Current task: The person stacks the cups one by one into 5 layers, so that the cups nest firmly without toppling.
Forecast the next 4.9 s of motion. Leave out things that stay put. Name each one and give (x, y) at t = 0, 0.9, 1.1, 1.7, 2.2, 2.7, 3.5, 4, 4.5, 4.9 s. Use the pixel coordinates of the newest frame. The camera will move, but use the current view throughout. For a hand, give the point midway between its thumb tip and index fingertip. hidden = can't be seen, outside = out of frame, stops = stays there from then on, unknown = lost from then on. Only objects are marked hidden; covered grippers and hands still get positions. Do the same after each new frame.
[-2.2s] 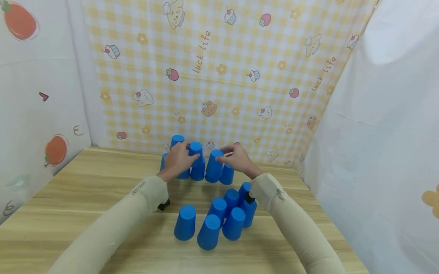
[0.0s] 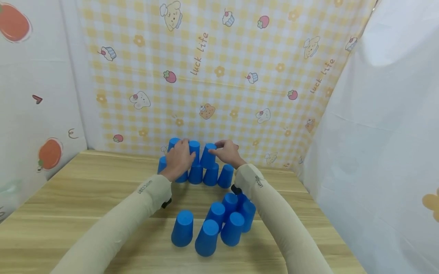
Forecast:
blue plastic cup: (182, 228) (182, 228) (182, 228) (182, 228) (182, 228) (182, 228) (182, 228) (182, 228) (185, 224) (188, 213)
left hand: (189, 146) (188, 146) (188, 147) (187, 151) (184, 161) (186, 179) (191, 201) (188, 214) (186, 217) (189, 207)
right hand: (209, 147) (208, 146) (208, 147) (209, 147) (212, 151) (214, 157) (220, 174) (218, 188) (214, 202) (213, 204)

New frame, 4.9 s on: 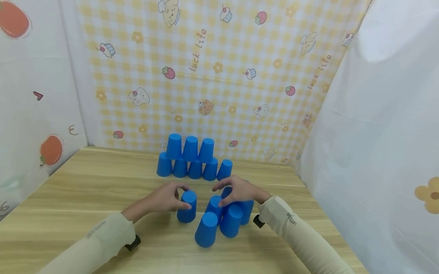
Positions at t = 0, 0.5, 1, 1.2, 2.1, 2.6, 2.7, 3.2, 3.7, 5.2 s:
blue plastic cup: (187, 207) (189, 197) (191, 192) (191, 192) (191, 192) (191, 191) (191, 191) (191, 192) (191, 192) (189, 175)
blue plastic cup: (214, 207) (215, 208) (213, 205) (212, 199) (220, 164) (222, 156) (222, 155) stops
left hand: (188, 201) (190, 190) (191, 185) (191, 185) (191, 185) (190, 186) (190, 186) (190, 186) (190, 187) (186, 168)
right hand: (212, 198) (213, 203) (212, 197) (213, 188) (221, 154) (222, 147) (223, 147) (222, 145) (223, 144) (225, 175)

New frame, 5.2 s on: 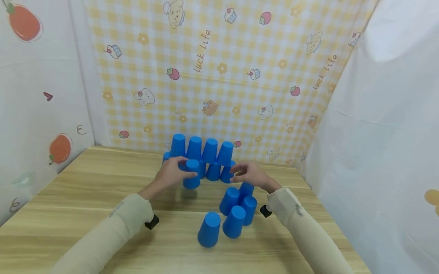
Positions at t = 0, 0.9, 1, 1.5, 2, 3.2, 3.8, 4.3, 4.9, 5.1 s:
blue plastic cup: (192, 174) (192, 155) (190, 151) (189, 135) (186, 128) stops
left hand: (189, 167) (188, 147) (188, 143) (185, 125) (182, 119) (185, 122) (183, 124) (178, 128) (177, 140) (179, 149)
right hand: (228, 175) (229, 191) stops

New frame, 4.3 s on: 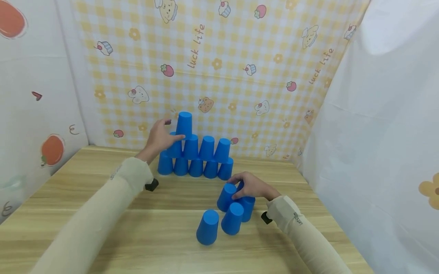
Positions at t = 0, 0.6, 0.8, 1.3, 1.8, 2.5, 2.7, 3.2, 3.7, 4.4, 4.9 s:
blue plastic cup: (208, 228) (208, 228) (208, 228) (208, 228) (208, 228) (208, 228) (208, 227) (207, 219) (206, 203) (204, 177) (200, 161)
blue plastic cup: (226, 197) (226, 197) (226, 197) (226, 197) (226, 197) (226, 197) (226, 197) (226, 198) (225, 196) (227, 190) (230, 177)
left hand: (173, 127) (173, 138) (175, 148) (197, 175) (207, 203) (209, 221) (209, 221) (208, 212) (206, 196) (201, 169) (200, 152)
right hand: (226, 191) (225, 191) (225, 190) (225, 190) (225, 191) (225, 191) (225, 190) (225, 190) (225, 189) (227, 180) (230, 169)

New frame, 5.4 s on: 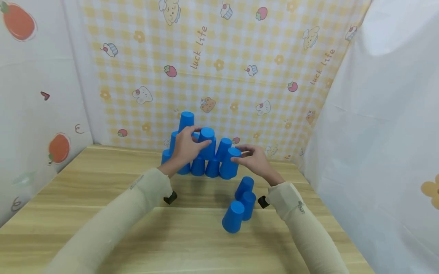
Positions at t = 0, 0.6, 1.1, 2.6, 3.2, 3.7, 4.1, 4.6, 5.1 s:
blue plastic cup: (206, 142) (205, 130) (205, 128) (206, 127) (204, 126) stops
blue plastic cup: (230, 163) (228, 145) (226, 136) (219, 129) stops
left hand: (204, 134) (202, 122) (204, 121) (202, 118) (200, 116) (198, 127) (205, 150) (218, 177) (226, 196)
right hand: (230, 154) (229, 134) (226, 126) (218, 119) (219, 119) (219, 118) (220, 119) (224, 126) (229, 141)

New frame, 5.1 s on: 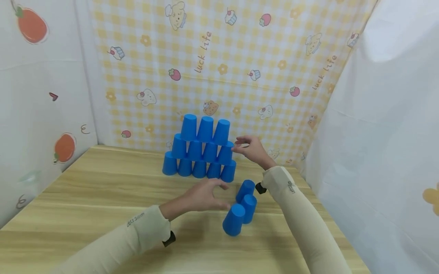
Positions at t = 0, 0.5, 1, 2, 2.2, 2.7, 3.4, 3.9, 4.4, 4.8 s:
blue plastic cup: (234, 220) (234, 220) (235, 221) (234, 219) (232, 217) (231, 206) (225, 196) (223, 194) (221, 191) (219, 185)
blue plastic cup: (245, 190) (245, 190) (245, 190) (244, 190) (243, 188) (244, 179) (243, 157) (241, 137) (235, 124) (228, 119)
left hand: (228, 198) (231, 212) (235, 215) (236, 214) (235, 212) (230, 198) (225, 189) (222, 186) (220, 183) (218, 178)
right hand: (231, 143) (238, 163) (244, 178) (244, 186) (244, 183) (243, 172) (244, 148) (243, 127) (236, 114) (230, 107)

